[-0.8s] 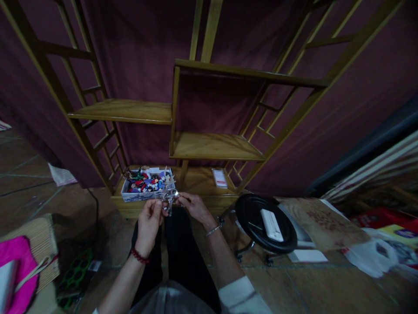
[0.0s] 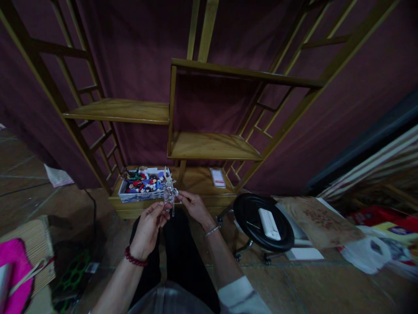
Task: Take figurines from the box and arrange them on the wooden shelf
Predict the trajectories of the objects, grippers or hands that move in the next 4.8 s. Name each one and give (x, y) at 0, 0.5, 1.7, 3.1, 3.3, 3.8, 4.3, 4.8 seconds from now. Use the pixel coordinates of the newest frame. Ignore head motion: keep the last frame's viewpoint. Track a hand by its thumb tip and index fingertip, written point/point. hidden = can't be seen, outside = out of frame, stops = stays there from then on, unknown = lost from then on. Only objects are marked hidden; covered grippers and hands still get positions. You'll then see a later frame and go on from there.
clear crystal deer figurine: (170, 192) (174, 196) (178, 190) (183, 191) (183, 191) (185, 193) (186, 195) (186, 197)
left hand: (166, 204)/(169, 207) (171, 205)/(173, 209) (178, 203)/(177, 207) (178, 203)/(180, 203) (174, 202)/(173, 199) (177, 203)/(176, 200) (182, 206)/(181, 203) (180, 206)/(181, 201)
right hand: (179, 197)/(172, 195) (179, 196)/(174, 191) (179, 201)/(176, 200) (185, 200)/(181, 200) (185, 200)/(181, 201) (185, 202)/(180, 200) (187, 203)/(182, 199) (187, 204)/(182, 202)

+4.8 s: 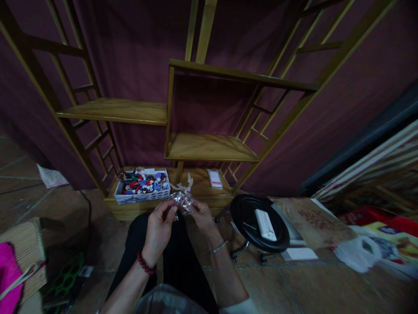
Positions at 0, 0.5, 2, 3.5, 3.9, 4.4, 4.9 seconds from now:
clear crystal deer figurine: (183, 198) (180, 196) (201, 176) (244, 148) (256, 140) (269, 126) (298, 105)
left hand: (177, 208)/(178, 203) (177, 203)/(179, 198) (196, 191)/(196, 194) (247, 166)/(240, 175) (256, 158)/(248, 165) (274, 143)/(263, 153) (307, 120)/(288, 133)
right hand: (184, 205)/(179, 204) (183, 208)/(182, 207) (200, 189)/(198, 187) (242, 167)/(238, 165) (255, 158)/(249, 155) (269, 146)/(260, 144) (296, 127)/(282, 131)

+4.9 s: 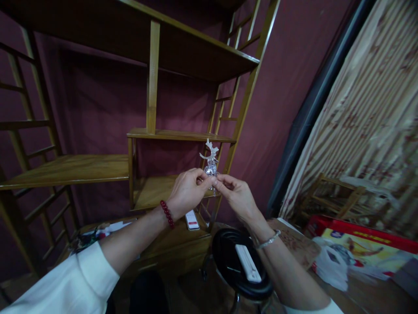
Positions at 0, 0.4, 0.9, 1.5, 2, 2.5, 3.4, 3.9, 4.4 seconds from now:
clear crystal deer figurine: (211, 166) (219, 157) (228, 143) (233, 128) (230, 118) (225, 117) (217, 115) (216, 117) (213, 118)
left hand: (215, 178)/(210, 185) (222, 165)/(217, 173) (231, 151)/(224, 160) (239, 137)/(229, 145) (238, 125)/(230, 129) (232, 123)/(224, 127) (219, 129)/(220, 125) (217, 133)/(217, 127) (216, 132)/(217, 127)
right hand: (213, 181)/(210, 181) (220, 169)/(218, 170) (228, 156)/(227, 159) (231, 140)/(232, 145) (225, 127)/(229, 132) (219, 125)/(224, 130) (214, 123)/(217, 125) (212, 125)/(215, 127) (210, 126)/(213, 127)

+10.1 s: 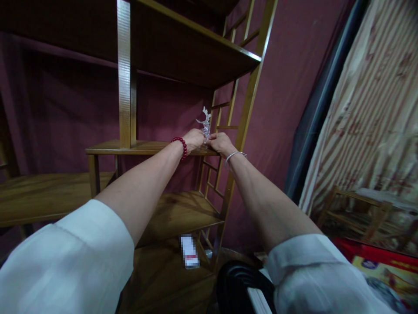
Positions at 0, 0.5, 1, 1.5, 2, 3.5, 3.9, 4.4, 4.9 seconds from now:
left hand: (211, 145)/(211, 142) (210, 144)/(210, 141) (207, 144)/(211, 143) (209, 145)/(212, 144) (209, 146)/(211, 143) (201, 145)/(207, 143) (202, 150)/(209, 148) (199, 172)/(206, 167) (179, 198)/(183, 199)
right hand: (203, 142)/(206, 144) (203, 142)/(207, 144) (205, 144)/(207, 144) (205, 143)/(207, 144) (205, 143)/(207, 143) (213, 146)/(211, 143) (218, 146)/(213, 143) (216, 152)/(210, 148) (179, 179)/(173, 175)

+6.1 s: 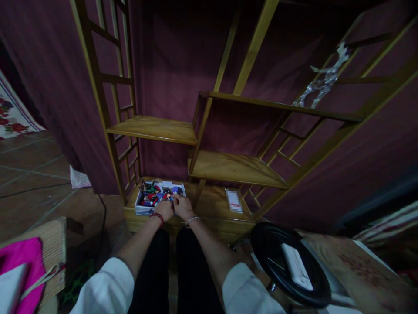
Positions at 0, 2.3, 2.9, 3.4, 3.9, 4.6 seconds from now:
right hand: (176, 199)/(171, 197) (168, 203)/(172, 212) stops

